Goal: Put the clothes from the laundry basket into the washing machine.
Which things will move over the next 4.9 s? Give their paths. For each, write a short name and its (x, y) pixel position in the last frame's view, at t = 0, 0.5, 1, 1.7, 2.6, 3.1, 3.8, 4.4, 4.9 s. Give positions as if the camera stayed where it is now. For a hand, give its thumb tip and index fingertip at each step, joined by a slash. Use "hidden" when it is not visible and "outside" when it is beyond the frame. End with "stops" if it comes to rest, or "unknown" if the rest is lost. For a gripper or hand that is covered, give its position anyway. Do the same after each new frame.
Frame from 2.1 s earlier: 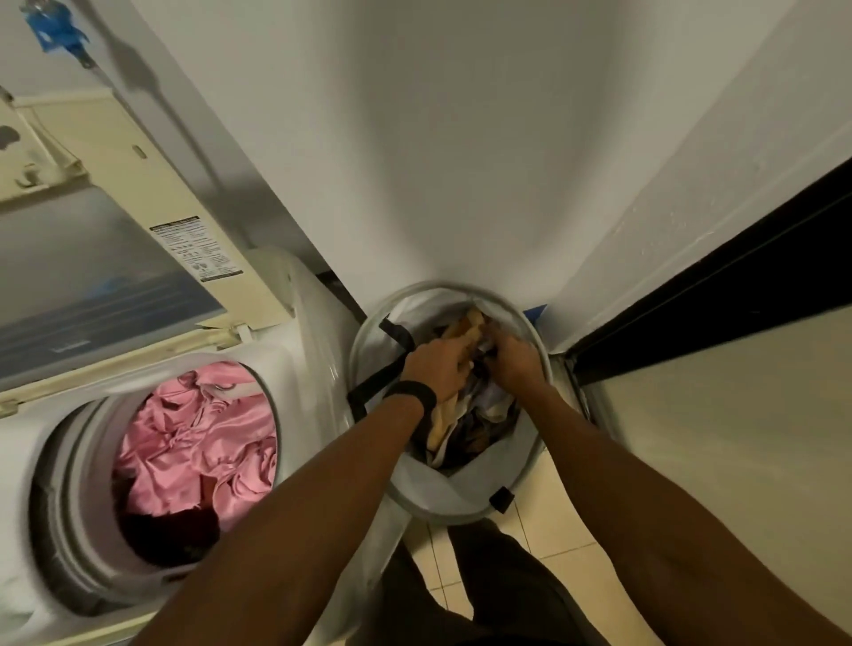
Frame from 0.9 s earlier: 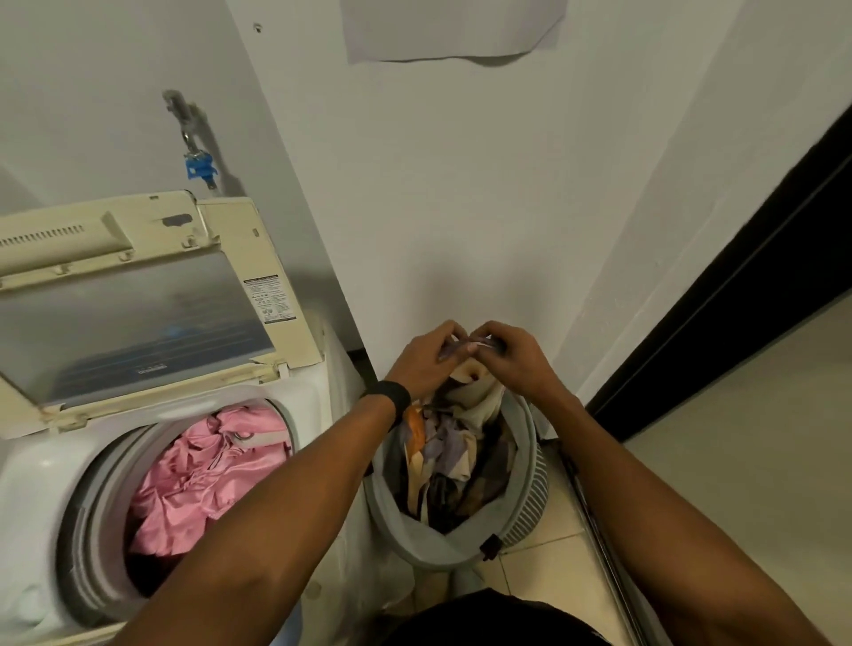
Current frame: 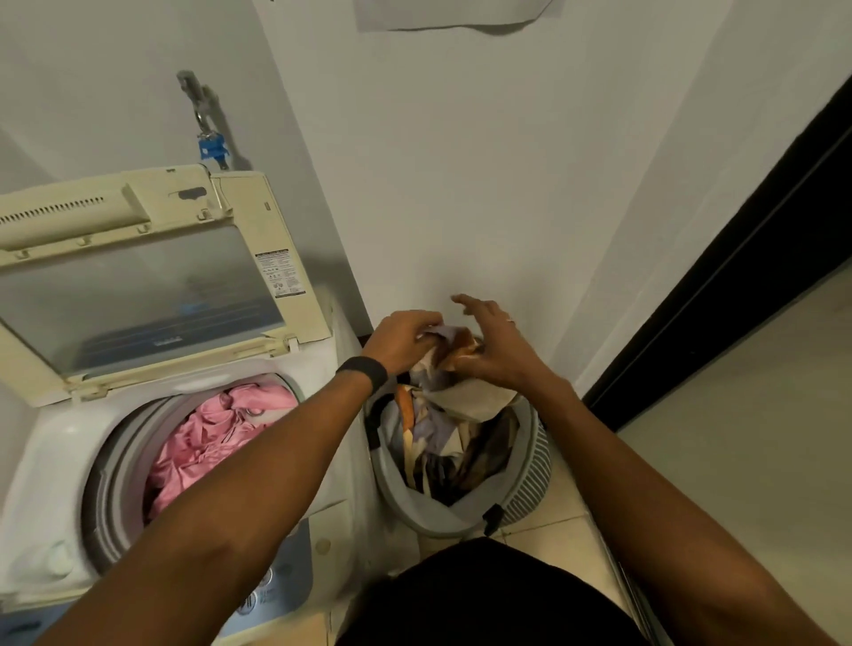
beige, purple and orange patterned sheet: (450, 416) (449, 398) (440, 401) (434, 377) (430, 371) (429, 383) (436, 388) (436, 363) (428, 371)
left hand: (436, 333)/(437, 336) (411, 286)/(409, 309) (407, 273)/(420, 296) (401, 237)/(397, 271) (365, 227)/(388, 241) (390, 230)/(405, 242) (432, 280)/(431, 281) (396, 225)/(391, 228) (399, 224)/(391, 250)
right hand: (451, 362)/(452, 307) (462, 315)/(458, 329) (431, 335)/(457, 309) (445, 325)/(453, 331) (462, 314)/(476, 332) (415, 315)/(430, 318) (430, 283)/(443, 307) (459, 252)/(464, 272) (434, 311)/(440, 322)

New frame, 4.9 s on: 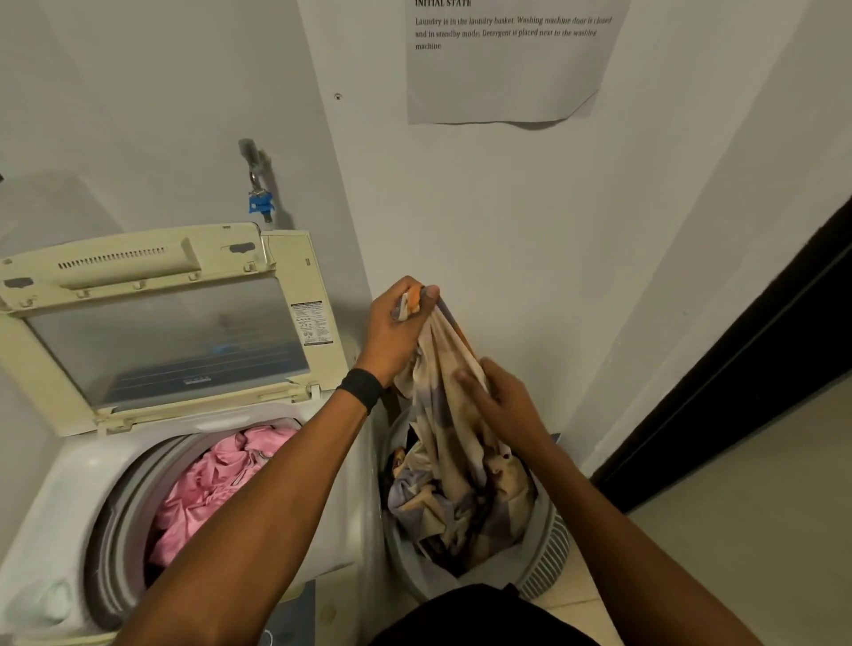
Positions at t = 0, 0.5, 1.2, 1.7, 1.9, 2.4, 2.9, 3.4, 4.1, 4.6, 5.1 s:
beige, purple and orange patterned sheet: (450, 433) (467, 427) (475, 405) (455, 420) (465, 405) (447, 412) (453, 409) (445, 403) (446, 413) (463, 421) (451, 392)
left hand: (431, 289)/(421, 312) (469, 299)/(458, 267) (442, 289)/(436, 273) (425, 279)/(427, 283) (404, 272)/(401, 287) (420, 264)/(413, 269) (443, 284)/(448, 274) (389, 281)/(391, 274) (409, 280)/(404, 270) (491, 338)/(472, 281) (409, 285)/(402, 274)
right hand: (459, 373)/(465, 384) (451, 259)/(452, 281) (528, 229)/(501, 236) (471, 390)/(482, 394) (510, 338)/(509, 328) (449, 346)/(458, 345) (447, 264)/(441, 277) (510, 355)/(509, 368) (495, 356)/(499, 347) (452, 277)/(466, 277) (522, 338)/(520, 356)

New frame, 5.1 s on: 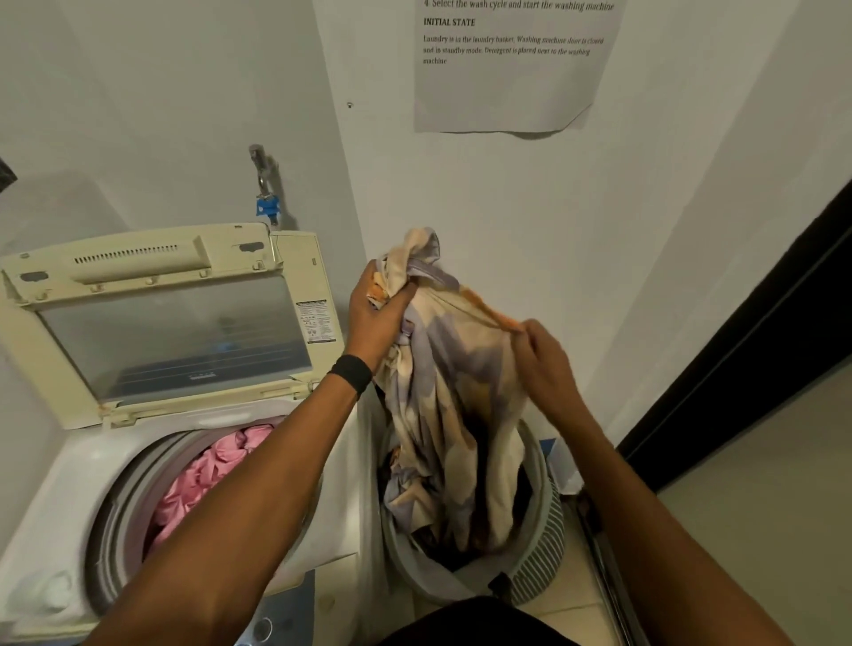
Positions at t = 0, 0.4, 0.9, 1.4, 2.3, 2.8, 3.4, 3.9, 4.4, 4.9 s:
beige, purple and orange patterned sheet: (450, 386) (459, 393) (462, 378) (442, 379) (436, 312) (478, 375) (444, 332) (469, 344) (463, 335) (455, 349)
left hand: (412, 284)/(405, 273) (454, 294)/(437, 268) (410, 278)/(397, 263) (418, 291)/(404, 268) (445, 170)/(430, 158) (477, 296)/(439, 234) (429, 266)/(393, 222) (437, 291)/(391, 231) (450, 276)/(414, 243) (414, 274)/(358, 227)
right hand: (518, 337)/(517, 353) (445, 277)/(439, 266) (504, 268)/(497, 271) (487, 354)/(493, 352) (434, 419)/(448, 397) (485, 277)/(491, 247) (453, 407)/(465, 388) (489, 232)/(487, 234) (454, 298)/(507, 233) (496, 334)/(502, 312)

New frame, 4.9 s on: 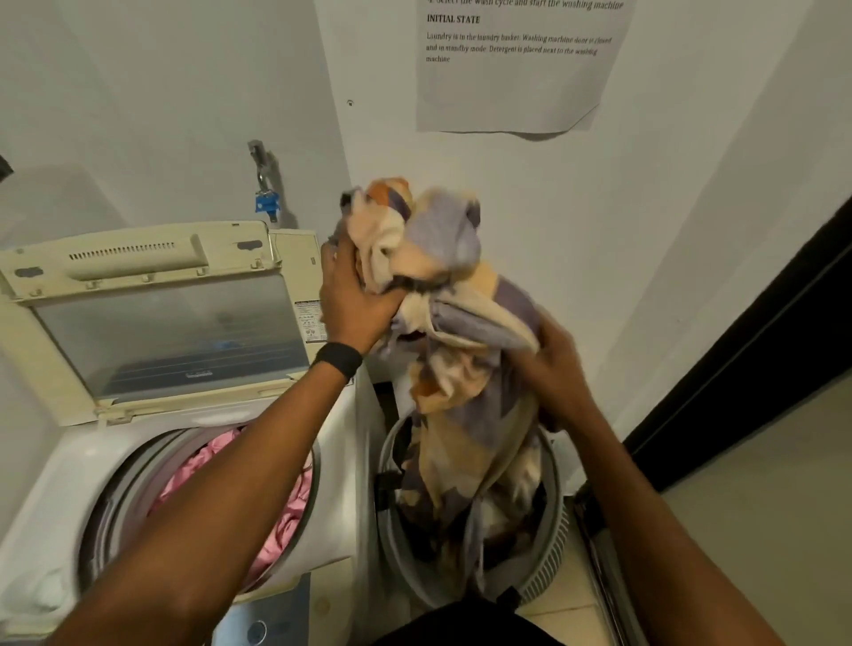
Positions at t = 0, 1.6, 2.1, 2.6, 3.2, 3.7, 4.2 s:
beige, purple and orange patterned sheet: (455, 353) (479, 357) (508, 332) (489, 343) (507, 311) (504, 332) (500, 352)
left hand: (414, 276)/(358, 228) (416, 280)/(385, 260) (480, 298)/(455, 248) (439, 278)/(400, 262) (418, 293)/(397, 272) unknown
right hand: (497, 338)/(503, 316) (543, 333)/(545, 334) unknown

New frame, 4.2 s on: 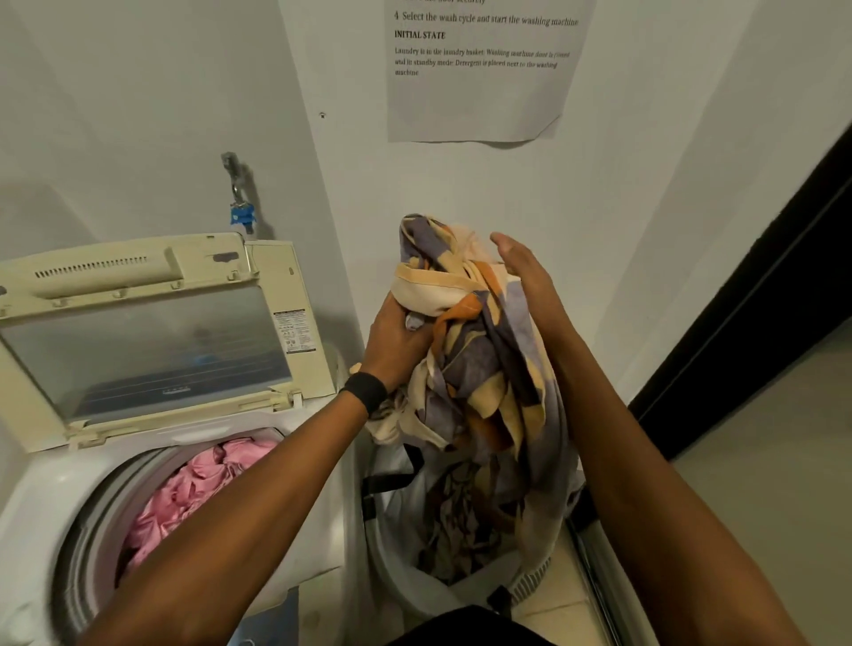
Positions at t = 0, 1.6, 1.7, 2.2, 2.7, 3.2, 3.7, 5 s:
beige, purple and orange patterned sheet: (479, 353) (150, 461) (147, 473) (193, 519) (213, 510) (222, 523) (217, 520) (208, 523)
left hand: (448, 305)/(420, 274) (79, 495)/(91, 495) (93, 507)/(103, 503) (159, 494)/(172, 478) (192, 469)/(192, 464) (186, 522)/(180, 485) (188, 497)/(155, 481) (205, 487)/(205, 457)
right hand: (498, 242)/(490, 237) (226, 421)/(241, 408) (226, 443)/(232, 432) (233, 554)/(260, 537) (219, 492)/(229, 485) (251, 487)/(276, 468) (232, 548)/(243, 540) (237, 520)/(247, 485)

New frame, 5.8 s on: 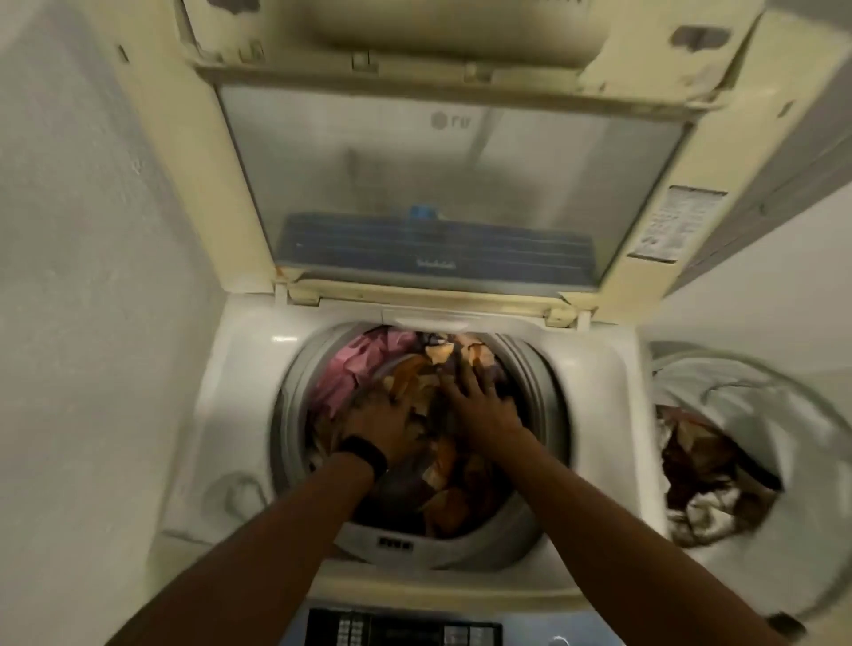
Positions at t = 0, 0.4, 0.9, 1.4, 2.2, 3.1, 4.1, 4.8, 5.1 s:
beige, purple and orange patterned sheet: (426, 433) (452, 432) stops
brown and white patterned cloth: (708, 480) (708, 480) (708, 480) (708, 480) (718, 477) outside outside outside outside
left hand: (443, 427)/(420, 372) (552, 395)/(544, 328) (786, 450)/(758, 402) (709, 469)/(694, 464) (702, 472)/(693, 462) outside outside outside outside
right hand: (442, 425)/(442, 364) (559, 440)/(583, 355) (787, 481)/(814, 423) (734, 497)/(728, 460) (742, 470)/(744, 480) outside outside outside outside

